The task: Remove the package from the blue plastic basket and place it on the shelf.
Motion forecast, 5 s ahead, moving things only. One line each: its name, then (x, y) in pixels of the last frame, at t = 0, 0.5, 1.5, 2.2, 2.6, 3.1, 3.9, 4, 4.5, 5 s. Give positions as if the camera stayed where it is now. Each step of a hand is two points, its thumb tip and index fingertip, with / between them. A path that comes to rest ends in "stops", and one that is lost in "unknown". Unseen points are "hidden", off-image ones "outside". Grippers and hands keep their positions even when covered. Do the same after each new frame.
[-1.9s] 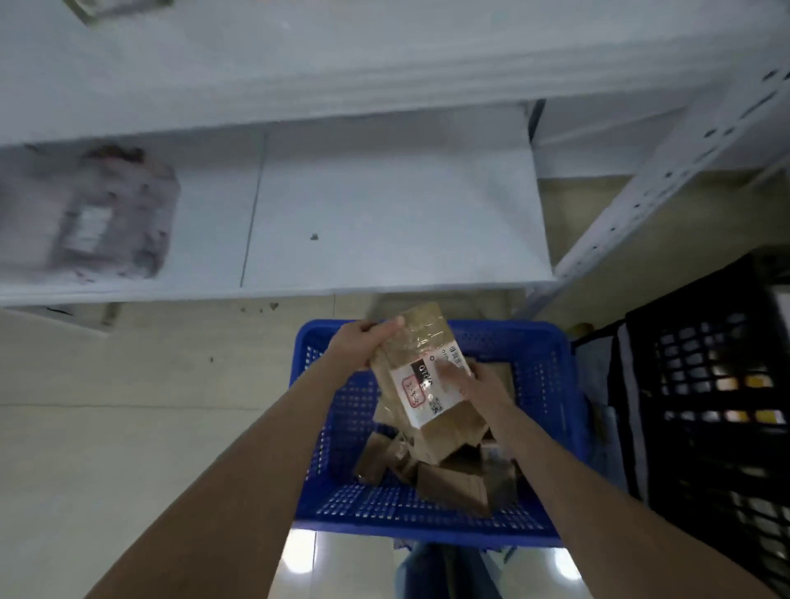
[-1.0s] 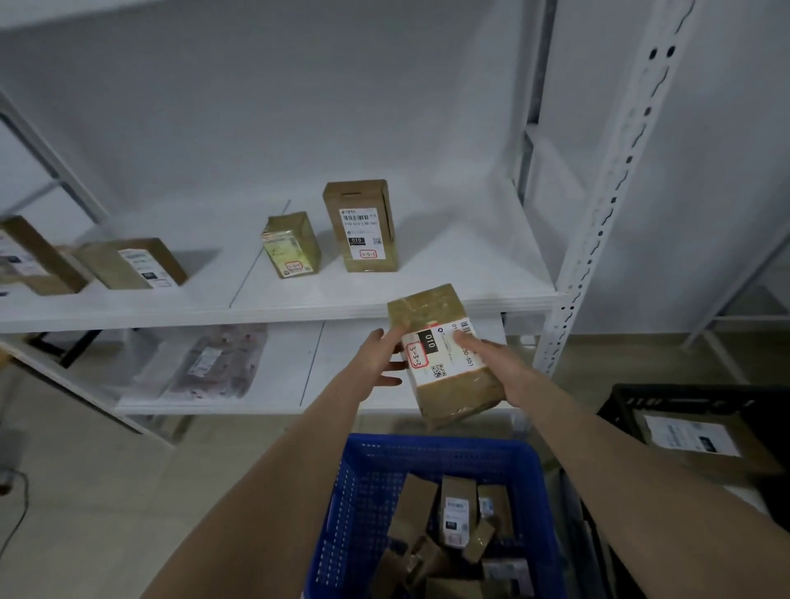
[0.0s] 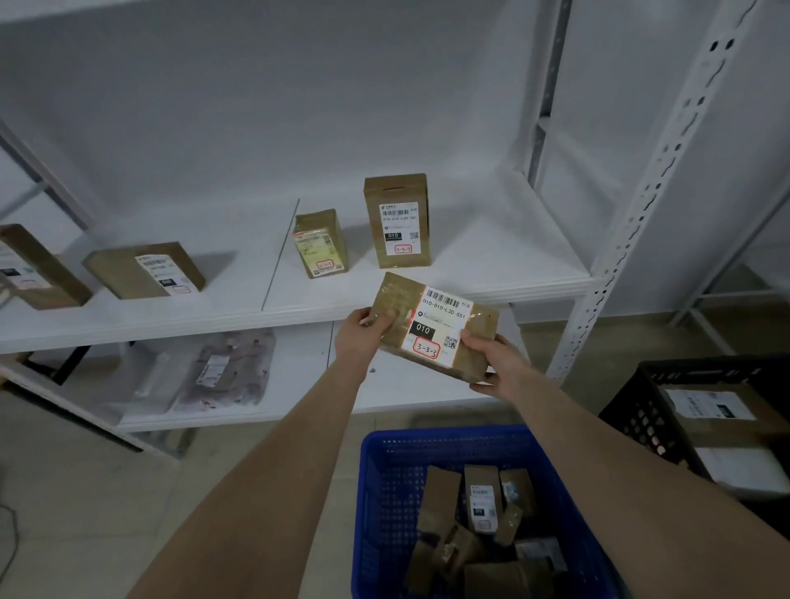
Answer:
wide taped brown parcel: (433, 326) (353, 365) (232, 333) (251, 290) (258, 283) (244, 284) (256, 269) (256, 268) (258, 263) (245, 258)
left hand: (389, 309)/(373, 308) (293, 368)/(284, 361) (137, 331)/(145, 329) (164, 292)/(174, 282) (185, 289)/(191, 288) (168, 278)/(169, 255) (203, 276)/(211, 244) (204, 274)/(212, 242) (209, 271)/(214, 239) (208, 275)/(221, 256)
right hand: (458, 339)/(471, 337) (368, 369)/(383, 360) (213, 328)/(232, 323) (238, 277)/(262, 270) (246, 274)/(266, 268) (227, 276)/(243, 242) (230, 262)/(224, 246) (232, 262)/(225, 244) (233, 260)/(226, 240) (242, 281)/(240, 251)

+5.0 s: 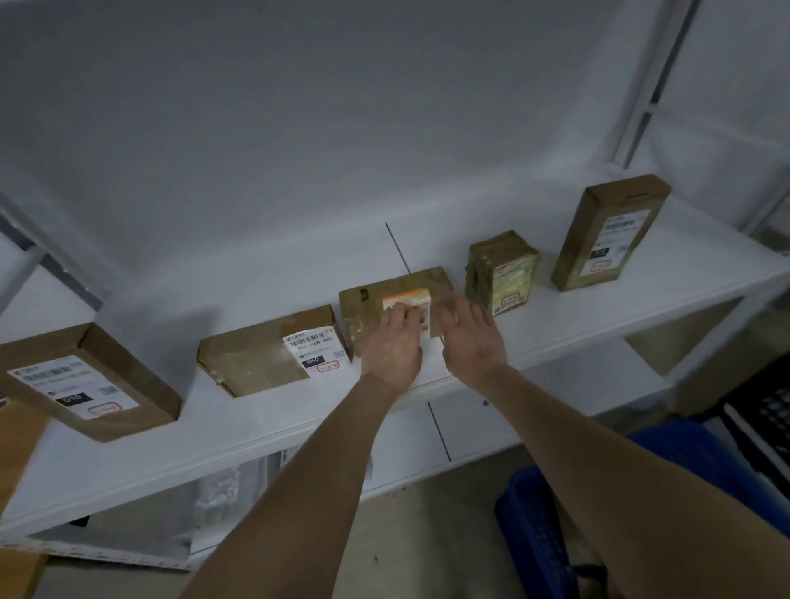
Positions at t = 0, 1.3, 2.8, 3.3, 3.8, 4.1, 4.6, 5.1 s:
small brown box with white label: hidden hidden (658, 515) (710, 454) (774, 394) outside outside outside
left hand: (407, 341)/(414, 312) (772, 577)/(754, 543) (644, 527)/(632, 523) (713, 463)/(682, 455) (755, 421)/(721, 380) (774, 376)/(726, 377) outside outside/(772, 386)
right hand: (452, 341)/(438, 301) outside/(783, 540) (663, 524)/(656, 511) (721, 468)/(701, 447) outside/(780, 392) outside outside outside

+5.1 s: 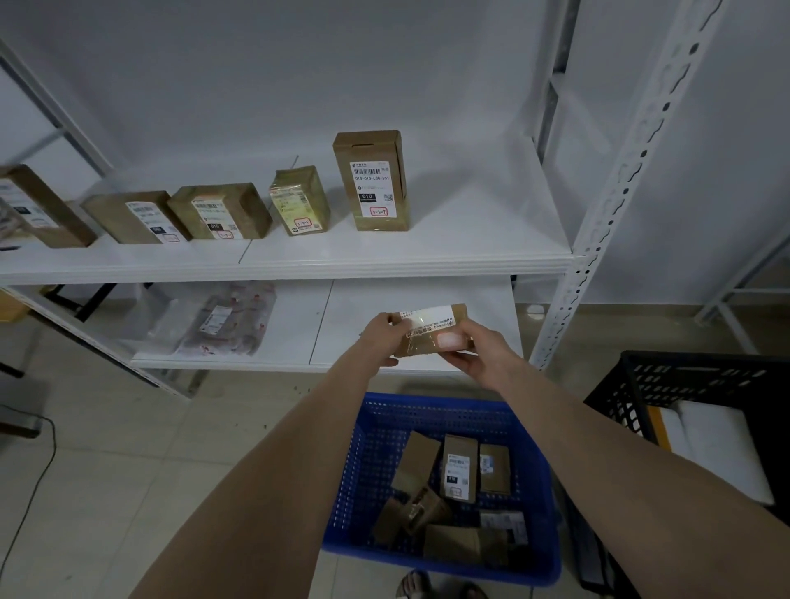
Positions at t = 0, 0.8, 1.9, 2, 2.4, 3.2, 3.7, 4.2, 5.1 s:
small brown box with white label: (430, 330) (384, 336) (227, 295) (230, 279) (268, 247) (284, 238) (291, 228) (295, 221) (286, 220)
left hand: (406, 322)/(397, 319) (341, 323)/(342, 320) (158, 282)/(177, 281) (165, 264)/(181, 261) (214, 236)/(223, 221) (239, 249)/(252, 223) (246, 244)/(263, 215) (249, 234)/(269, 208) (331, 352)/(347, 333)
right hand: (448, 332)/(444, 329) (396, 330)/(401, 326) (210, 284)/(213, 283) (213, 267)/(219, 266) (259, 242)/(266, 223) (262, 247)/(258, 227) (274, 236)/(270, 215) (281, 231)/(276, 207) (367, 366)/(376, 332)

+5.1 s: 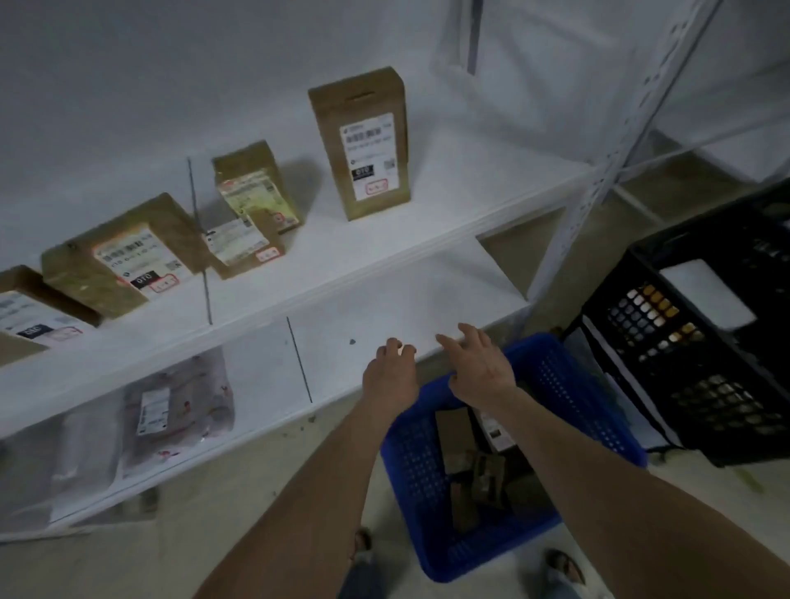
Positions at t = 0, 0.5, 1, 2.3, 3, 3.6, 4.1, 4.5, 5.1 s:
tall flat cardboard box labeled 010: (495, 430) (495, 430) (496, 422) (491, 438) (456, 366) (454, 332) (464, 280) (467, 216) (465, 160)
left hand: (407, 378)/(408, 347) (543, 439)/(533, 411) (512, 448)/(504, 435) (491, 428)/(491, 438) (472, 385)/(461, 383) (485, 368)/(481, 367) (513, 296)/(468, 291) (493, 224)/(465, 205) (486, 116)/(438, 83)
right hand: (453, 373)/(440, 331) (590, 424)/(569, 381) (535, 444)/(527, 417) (519, 434)/(519, 430) (514, 357)/(518, 362) (532, 327)/(525, 330) (554, 285)/(538, 275) (544, 215)/(529, 196) (520, 158)/(524, 130)

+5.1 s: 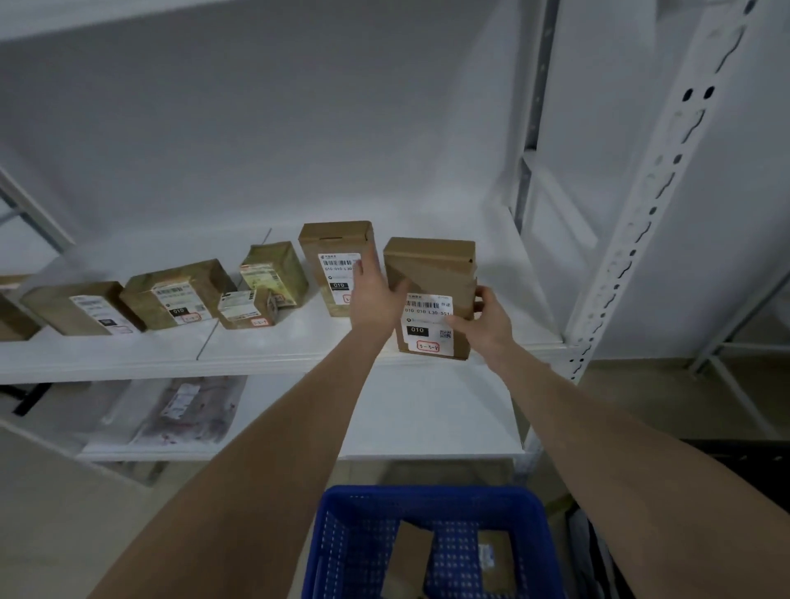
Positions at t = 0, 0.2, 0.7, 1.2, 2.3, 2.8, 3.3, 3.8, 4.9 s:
tall flat cardboard box labeled 010: (431, 298) (428, 293) (425, 294) (421, 291) (414, 269) stops
left hand: (401, 280)/(373, 246) (401, 265)/(401, 219) (395, 274)/(417, 243) (392, 269)/(405, 242) (388, 248)/(404, 223) (388, 265)/(398, 222) (386, 406)/(397, 369) (402, 564)/(403, 540) (419, 596)/(412, 594)
right hand: (444, 317)/(465, 294) (438, 315)/(457, 287) (443, 287)/(463, 235) (436, 275)/(425, 245) (430, 250)/(423, 228) (428, 263)/(421, 227) (433, 407)/(416, 362) (449, 555)/(459, 513) (422, 587)/(432, 597)

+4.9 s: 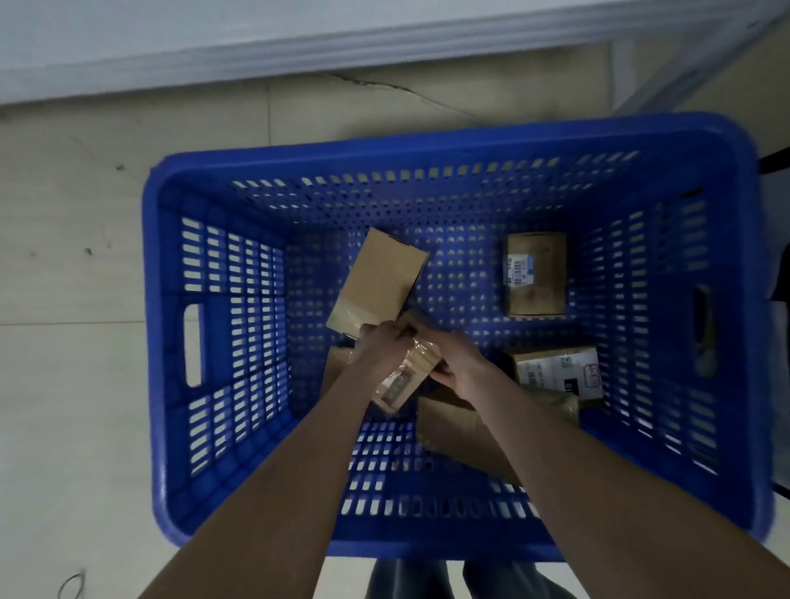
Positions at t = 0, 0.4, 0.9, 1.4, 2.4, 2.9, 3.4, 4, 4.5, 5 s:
brown cardboard box labeled 060: (406, 368) (416, 312) hidden hidden hidden hidden hidden hidden hidden hidden
left hand: (408, 339)/(396, 333) (409, 305)/(423, 280) unknown
right hand: (414, 328)/(430, 335) (455, 260)/(441, 298) unknown

